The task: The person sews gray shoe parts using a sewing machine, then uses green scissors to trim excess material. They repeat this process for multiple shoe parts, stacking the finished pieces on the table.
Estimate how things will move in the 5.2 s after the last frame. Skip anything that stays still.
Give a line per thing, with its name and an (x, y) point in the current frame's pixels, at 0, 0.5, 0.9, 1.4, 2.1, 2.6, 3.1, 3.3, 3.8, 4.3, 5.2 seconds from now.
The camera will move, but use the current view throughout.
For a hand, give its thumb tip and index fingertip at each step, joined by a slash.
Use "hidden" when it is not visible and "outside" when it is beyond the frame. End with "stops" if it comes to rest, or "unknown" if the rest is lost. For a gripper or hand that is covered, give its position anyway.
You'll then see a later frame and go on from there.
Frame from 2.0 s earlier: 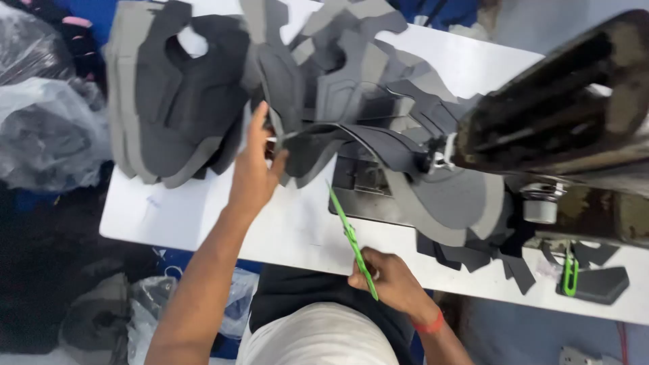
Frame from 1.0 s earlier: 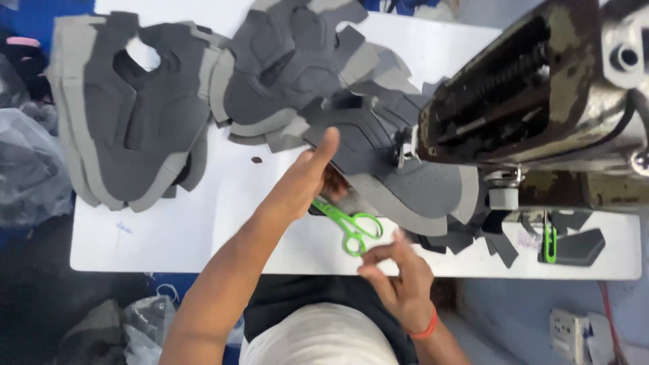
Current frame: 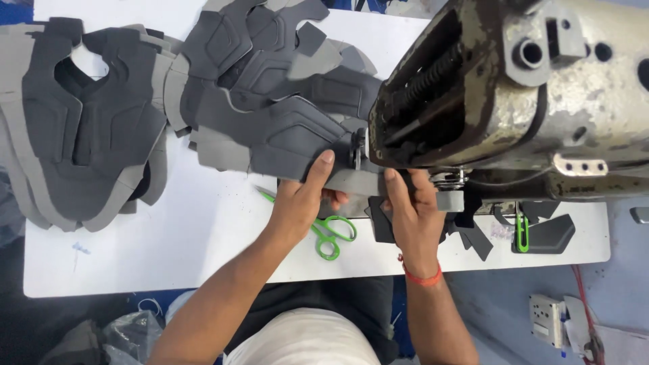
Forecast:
gray and black shoe upper: (324, 147) (310, 119) (321, 122) stops
gray and black shoe upper: (86, 127) (86, 127) (86, 127) (87, 132) (78, 120) (204, 283) (381, 244) (374, 240) (367, 239) stops
small dark shoe overlay piece: hidden hidden (463, 191) (438, 212) (451, 234) (288, 315) (498, 257) (475, 261) (336, 251) (338, 250) (323, 249)
left hand: (327, 154)/(341, 172) (327, 135)/(326, 123) (314, 205)/(320, 199) (55, 138)/(49, 135) (70, 134)/(0, 124) (179, 343)/(165, 293) (354, 268)/(349, 243) (339, 262)/(335, 244) (319, 263)/(329, 253) (341, 284)/(340, 266) (332, 277)/(332, 254)
right hand: (393, 173)/(391, 163) (450, 200)/(448, 191) (455, 202)/(467, 189) (464, 196)/(472, 189) (469, 264)/(466, 246) (303, 359)/(292, 325) (502, 281)/(510, 266) (471, 296)/(485, 277) (353, 290)/(352, 273) (352, 290)/(350, 274) (381, 274)/(370, 258)

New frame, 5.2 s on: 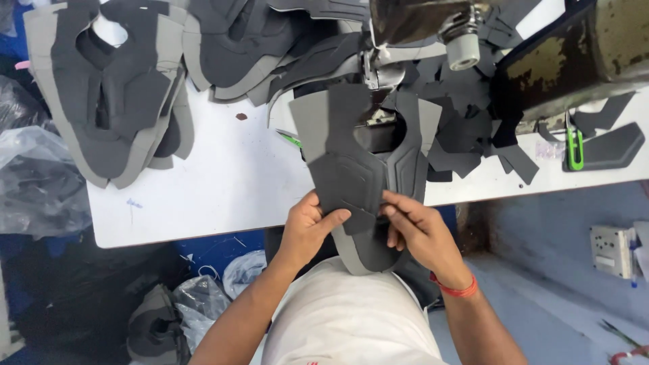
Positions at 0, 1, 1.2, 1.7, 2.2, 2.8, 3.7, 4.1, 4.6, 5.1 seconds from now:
gray and black shoe upper: (377, 177) (374, 181) (372, 181) (372, 181) (372, 187) (381, 188) (384, 189) (386, 190) (382, 188) (379, 186)
left hand: (345, 213)/(345, 193) (350, 221)/(339, 191) (351, 220)/(339, 187) (356, 224)/(355, 214) (357, 221)/(356, 209) (356, 223)/(352, 213) (357, 225)/(354, 213) (359, 226)/(356, 212) stops
right hand: (396, 208)/(384, 195) (375, 222)/(372, 197) (373, 223)/(373, 195) (377, 226)/(377, 200) (422, 208)/(414, 193) (421, 223)/(421, 206) (423, 228)/(424, 210) (424, 229)/(427, 209) (423, 218)/(429, 194) (385, 226)/(382, 204)

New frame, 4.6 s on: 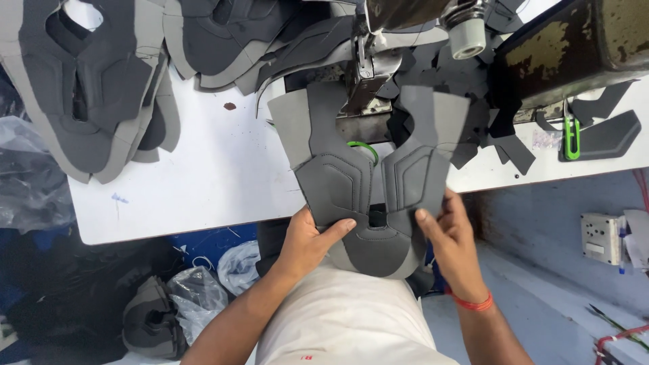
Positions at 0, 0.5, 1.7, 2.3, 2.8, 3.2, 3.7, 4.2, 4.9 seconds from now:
gray and black shoe upper: (375, 182) (372, 180) (391, 181) (398, 176) (392, 175) (390, 166) (385, 159) (381, 130) (378, 101)
small dark shoe overlay piece: (317, 188) (324, 191) (353, 198) (362, 195) (360, 194) (360, 183) (357, 180) (358, 149) (354, 109)
left hand: (351, 223)/(348, 206) (352, 227)/(350, 208) (368, 225)/(364, 201) (371, 196)/(361, 184) (355, 174)/(339, 190) (355, 155)/(342, 171) (352, 147)/(347, 158) (351, 108)/(333, 131) (346, 67)/(337, 77)
right hand: (418, 213)/(424, 187) (379, 222)/(375, 199) (389, 239)/(397, 233) (395, 237)/(401, 228) (397, 235)/(405, 216) (398, 225)/(406, 204) (393, 221)/(403, 200) (393, 190)/(403, 167) (391, 149)/(417, 90)

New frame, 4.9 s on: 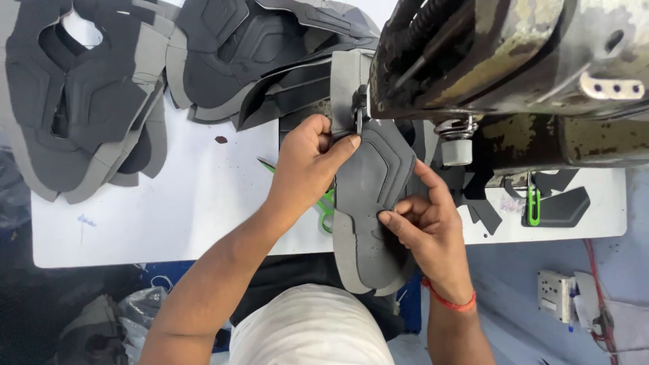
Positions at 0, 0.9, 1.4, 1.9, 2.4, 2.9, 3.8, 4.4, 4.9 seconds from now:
gray and black shoe upper: (380, 170) (379, 152) (375, 143) (371, 131) (357, 142) (352, 135) (347, 138) (351, 139) (366, 144)
small dark shoe overlay piece: (357, 174) (359, 155) (359, 146) (358, 129) (355, 137) (342, 128) (340, 122) (342, 99) (338, 96)
left hand: (355, 139)/(345, 145) (353, 154)/(335, 117) (345, 166)/(332, 123) (345, 141)/(332, 103) (351, 114)/(368, 90) (348, 154)/(337, 101) (343, 147)/(366, 86) (345, 123)/(363, 83) (345, 121)/(364, 70)
right hand: (388, 215)/(416, 163) (390, 192)/(414, 143) (387, 184)/(407, 145) (388, 161)/(404, 127) (364, 157)/(381, 139) (359, 156)/(378, 135) (384, 145)/(391, 124) (354, 225)/(344, 246) (372, 188)/(355, 192)

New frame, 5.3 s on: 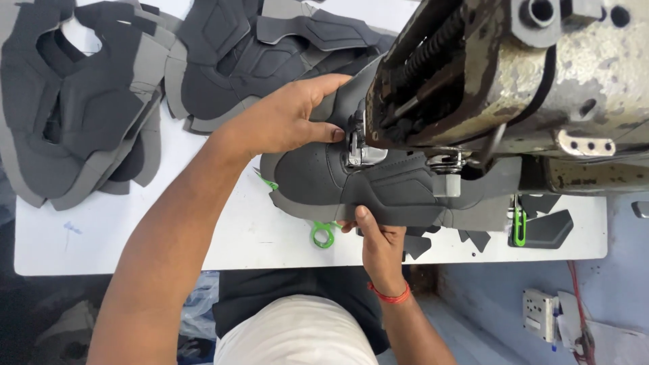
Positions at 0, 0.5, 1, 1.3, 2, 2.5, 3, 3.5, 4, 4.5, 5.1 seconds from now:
green scissors: (322, 231) (322, 231) (322, 231) (322, 231) (322, 231) (322, 231) (311, 216) (300, 263) (199, 260) (269, 226) (320, 219)
gray and black shoe upper: (319, 53) (319, 53) (319, 53) (319, 53) (319, 53) (319, 53) (259, 77) (121, 143) (159, 166) (109, 125) (261, 36)
gray and black shoe upper: (365, 167) (365, 143) (356, 141) (356, 138) (355, 131) (351, 129) (342, 137) stops
small dark shoe overlay piece: (340, 114) (325, 122) (317, 123) (314, 124) (311, 116) (309, 114) (304, 126) (304, 126) (304, 126) (304, 126) (304, 119)
left hand: (347, 141)/(367, 90) (341, 149)/(339, 119) (343, 158)/(334, 130) (344, 158)/(326, 130) (348, 155)/(321, 124) (341, 155)/(317, 127) (275, 65)/(255, 17) (144, 140)/(105, 96) (173, 193)/(132, 156) (114, 165)/(56, 128) (315, 123)/(314, 167)
right hand: (361, 208)/(349, 206) (416, 203)/(412, 219) (419, 183)/(416, 163) (428, 187)/(417, 161) (419, 163)/(431, 146) (350, 228)/(353, 212) (325, 249)/(337, 242) (312, 312)/(325, 296) (280, 315)/(243, 292) (273, 271)/(294, 266) (347, 258)/(365, 234)

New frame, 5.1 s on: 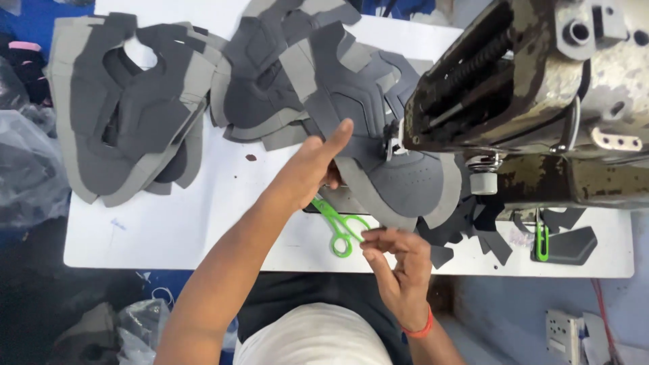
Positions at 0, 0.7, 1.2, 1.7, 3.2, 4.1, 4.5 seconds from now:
gray and black shoe upper: (370, 140) (354, 140) (342, 134) (337, 122) (342, 123) stops
small dark shoe overlay piece: (335, 124) (328, 152) (320, 146) (327, 140) hidden hidden hidden
small dark shoe overlay piece: hidden hidden hidden hidden hidden (447, 183) (469, 186)
left hand: (345, 128)/(340, 169) (370, 167)/(376, 175) (369, 151)/(374, 161) (372, 137)/(377, 156) (350, 248)/(340, 249) (349, 255)/(340, 254) (350, 255)/(341, 256)
right hand: (369, 252)/(387, 231) (421, 186)/(439, 158) (424, 162)/(425, 157) (450, 211)/(449, 199) (427, 109)/(432, 93) (443, 206)/(457, 194) (462, 207)/(468, 196)

